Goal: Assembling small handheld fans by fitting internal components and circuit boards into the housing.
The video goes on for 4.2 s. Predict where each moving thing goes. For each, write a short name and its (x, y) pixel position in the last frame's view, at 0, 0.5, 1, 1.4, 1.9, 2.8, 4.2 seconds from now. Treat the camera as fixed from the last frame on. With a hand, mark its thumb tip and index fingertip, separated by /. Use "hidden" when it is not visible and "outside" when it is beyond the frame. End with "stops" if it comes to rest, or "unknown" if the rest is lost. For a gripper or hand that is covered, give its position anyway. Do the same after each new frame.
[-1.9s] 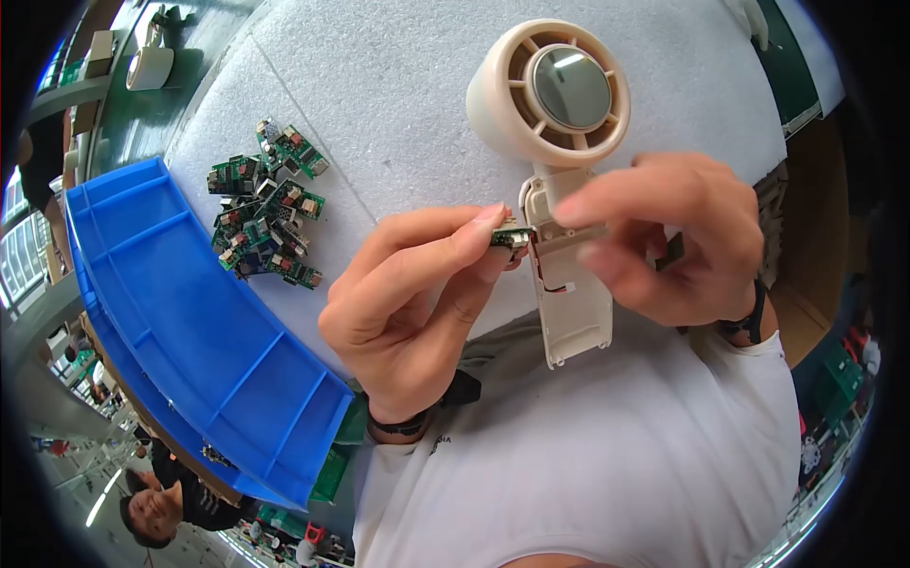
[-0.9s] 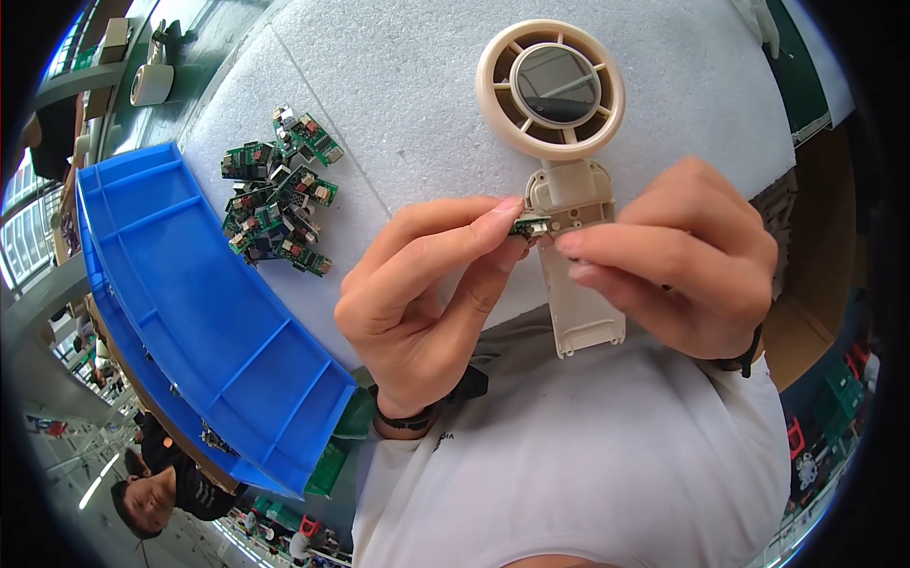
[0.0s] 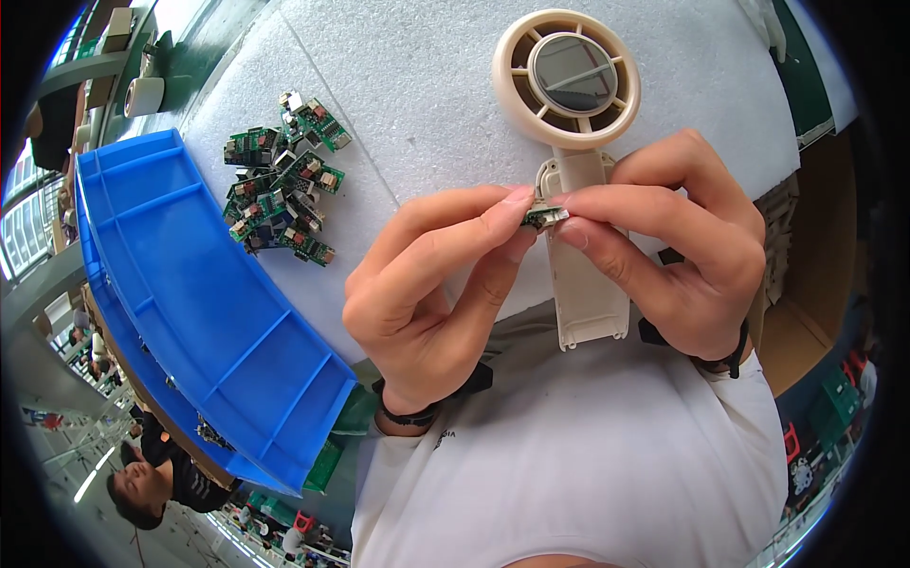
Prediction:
cream handheld fan housing: (577, 165) (577, 165) (577, 165) (604, 162) outside outside hidden
small green circuit board: (543, 217) (544, 233) (555, 228) (570, 227) outside hidden outside
small green circuit board: hidden hidden hidden hidden (392, 234) (416, 219) (404, 232)
left hand: (516, 241)/(519, 199) (523, 247)/(536, 219) (509, 250)/(521, 233) (396, 252)/(326, 233) (416, 260)/(399, 228) (441, 242)/(424, 209) (420, 244)/(422, 224)
right hand: (576, 232)/(577, 200) (570, 251)/(573, 215) (574, 255)/(569, 223) (641, 181)/(553, 59) outside outside unknown

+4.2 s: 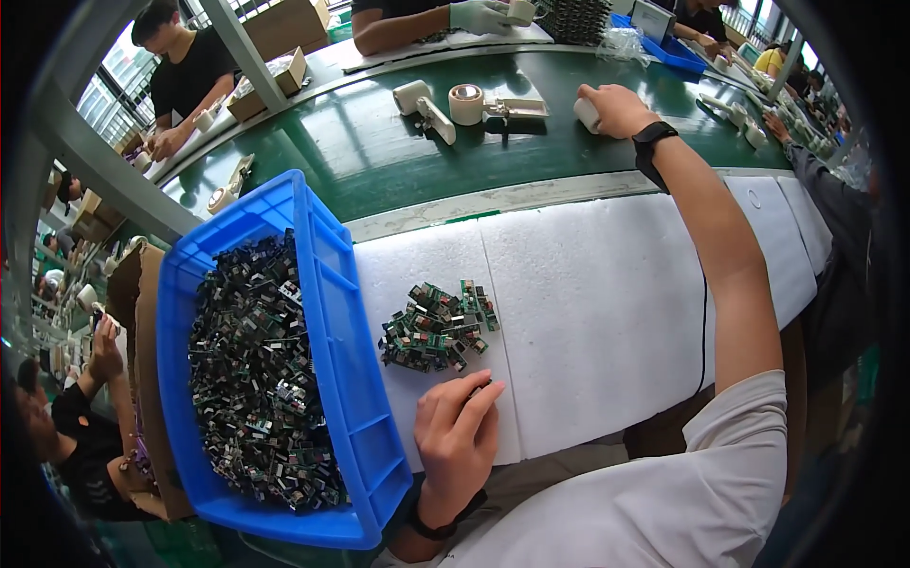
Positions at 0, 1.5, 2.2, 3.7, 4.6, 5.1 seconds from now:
cream handheld fan housing: (594, 112) (614, 329) (616, 331) (605, 361) (604, 366) (604, 369)
small green circuit board: (479, 389) (518, 414) (589, 428) (570, 388) (565, 402) (570, 411)
left hand: (482, 400)/(497, 386) (502, 425)/(521, 403) (576, 445)/(604, 427) (553, 407)/(566, 377) (547, 418)/(568, 387) (549, 427)/(572, 392)
right hand: (606, 132)/(585, 99) (617, 316)/(615, 264) (613, 356)/(601, 338) (586, 390)/(589, 384) (579, 409)/(584, 391) (580, 422)/(587, 401)

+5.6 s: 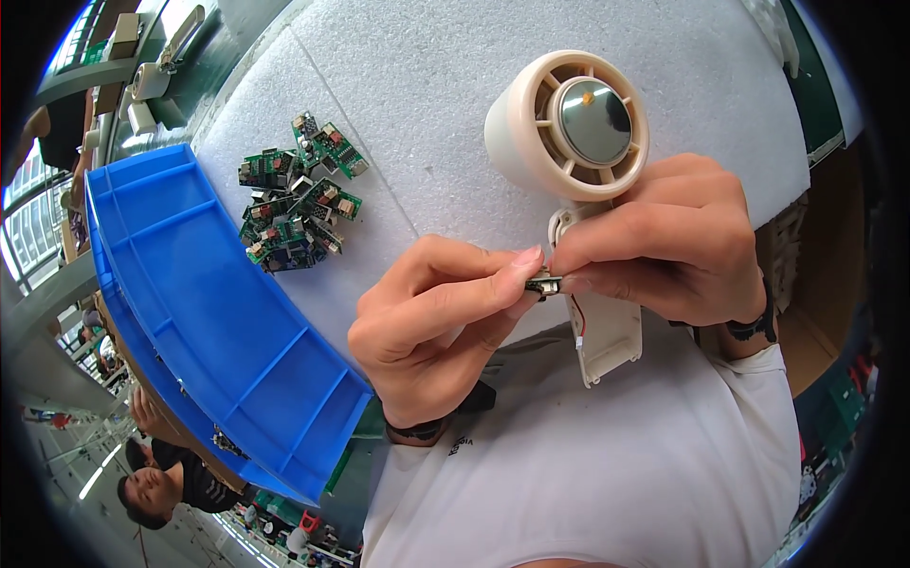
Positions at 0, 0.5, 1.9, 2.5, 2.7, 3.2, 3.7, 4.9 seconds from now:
small green circuit board: (543, 284) (540, 283) (534, 263) (541, 269) (544, 271) (542, 267) (486, 296) hidden
left hand: (524, 299)/(529, 260) (520, 295)/(529, 252) (514, 279)/(515, 236) unknown
right hand: (567, 292)/(566, 260) (568, 292)/(567, 259) (602, 289)/(594, 273) (584, 247)/(580, 247) (580, 248)/(573, 241) (568, 265)/(561, 257) (561, 185)/(468, 85) (312, 557)/(206, 539)

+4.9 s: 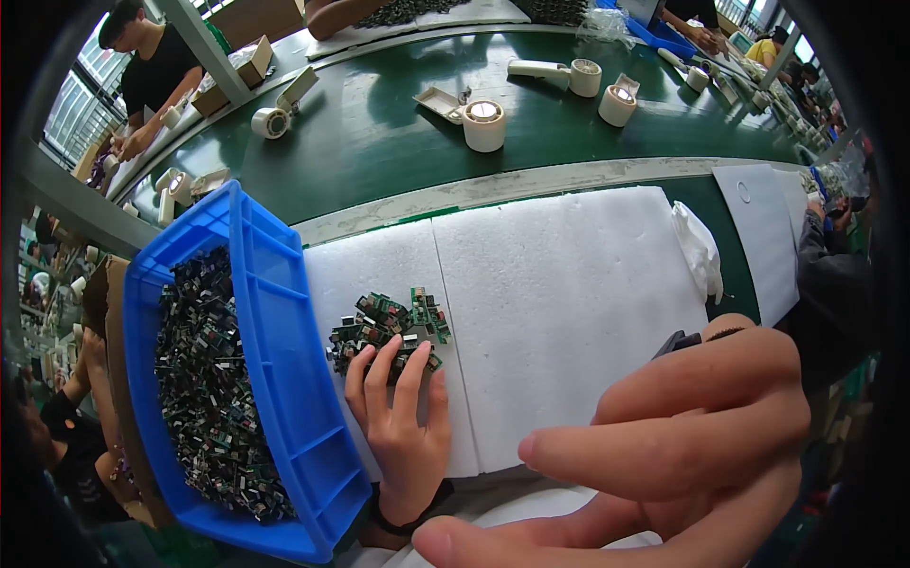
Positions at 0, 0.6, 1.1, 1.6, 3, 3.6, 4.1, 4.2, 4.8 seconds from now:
cream handheld fan housing: (564, 74) hidden hidden hidden (494, 76) (459, 66) (609, 285) (626, 311) (584, 359)
small green circuit board: hidden (422, 352) (416, 376) (427, 371) (497, 400) (502, 391) (491, 386) (489, 385) (447, 380)
left hand: (435, 379)/(429, 351) (422, 379)/(427, 355) (417, 397)/(432, 386) (421, 391)/(429, 384) (486, 412)/(494, 397) (496, 409)/(493, 385) (481, 404)/(484, 383) (478, 402)/(482, 381) (445, 391)/(446, 374)
right hand: (530, 450)/(518, 429) (410, 442)/(384, 424) (353, 396)/(314, 374) (419, 398)/(377, 374) (486, 84)/(497, 65) (484, 92)/(484, 48) (659, 259)/(636, 163) (662, 277)/(640, 232) (575, 395)/(568, 355)

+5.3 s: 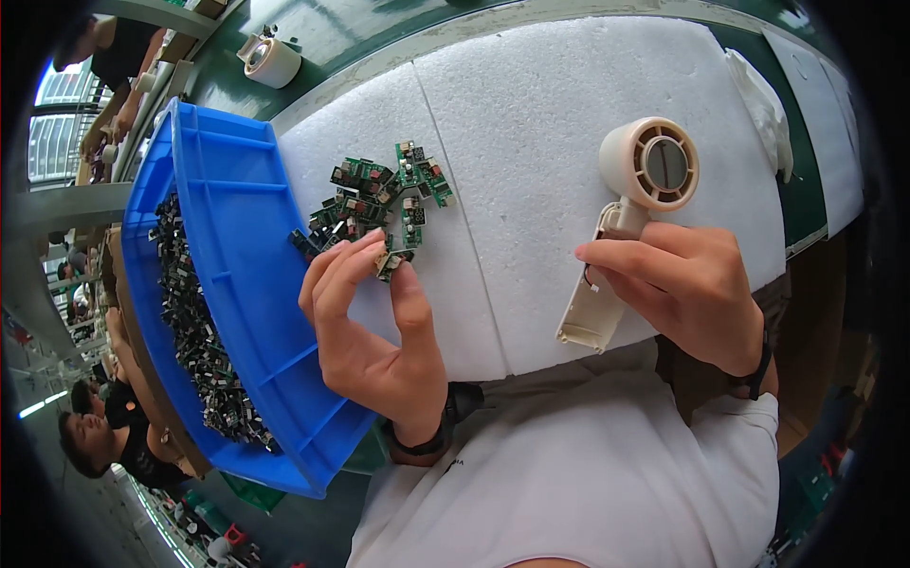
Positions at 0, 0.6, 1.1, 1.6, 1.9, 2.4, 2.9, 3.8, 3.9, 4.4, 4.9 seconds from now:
cream handheld fan housing: (626, 220) (626, 220) (608, 237) (613, 254) (609, 258) (599, 245) stops
small green circuit board: (392, 263) (527, 255) (555, 271) (564, 300) (569, 306) (558, 281) (554, 276) (564, 283) (565, 283) (567, 285) (566, 293)
left hand: (411, 275)/(382, 245) (532, 279)/(514, 234) (538, 289)/(544, 244) (549, 314)/(567, 273) (552, 320)/(568, 280) (542, 303)/(546, 259) (537, 301)/(542, 256) (534, 304)/(544, 266) (536, 305)/(547, 268) (542, 304)/(555, 275) (545, 308)/(562, 284)
right hand: (608, 274)/(590, 258) (594, 263)/(587, 244) (592, 275)/(587, 262) (588, 299)/(593, 281) (588, 310)/(592, 287) (590, 297)/(587, 267) (582, 327)/(569, 320) (595, 289)/(592, 276) (594, 285)/(592, 274) (597, 283)/(591, 269) (587, 301)/(578, 283)

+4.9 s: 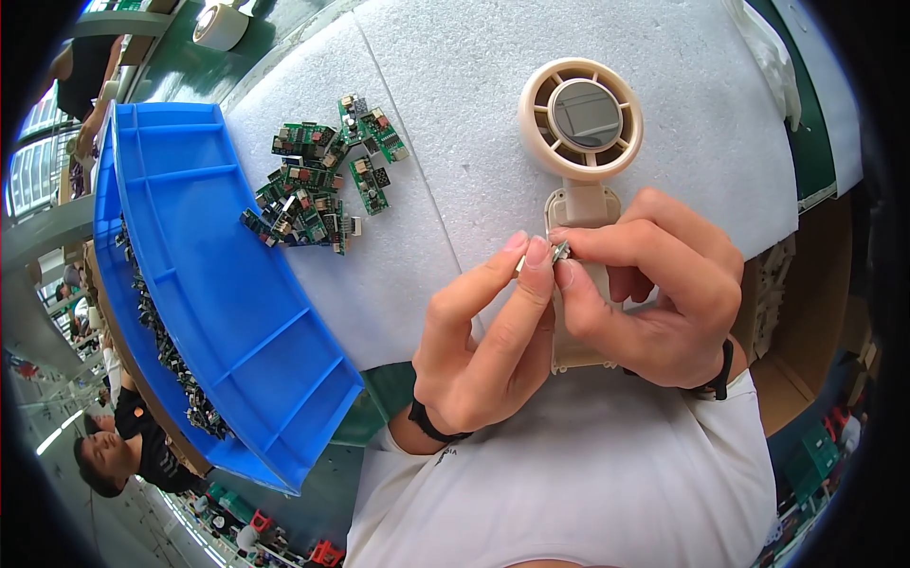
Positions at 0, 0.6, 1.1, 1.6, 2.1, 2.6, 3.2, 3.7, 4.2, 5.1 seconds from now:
cream handheld fan housing: (583, 196) (583, 196) (583, 219) outside outside stops
small green circuit board: (553, 253) (546, 246) (497, 316) outside outside stops
cream handheld fan housing: hidden hidden hidden hidden hidden hidden hidden outside (653, 164) (635, 209)
small green circuit board: (370, 186) (370, 186) (370, 186) (389, 188) (398, 187) (399, 189) (407, 193) (410, 223) (638, 299) hidden
left hand: (529, 272)/(544, 245) (532, 281)/(535, 245) (427, 219)/(400, 180) (435, 214)/(416, 193) (446, 225)/(428, 196) (448, 215)/(434, 199) (430, 223)/(420, 210) (425, 252)/(416, 240) (594, 312)/(612, 290) (586, 339)/(609, 325)
right hand: (577, 263)/(564, 243) (571, 258)/(567, 241) (598, 190)/(491, 103) outside unknown

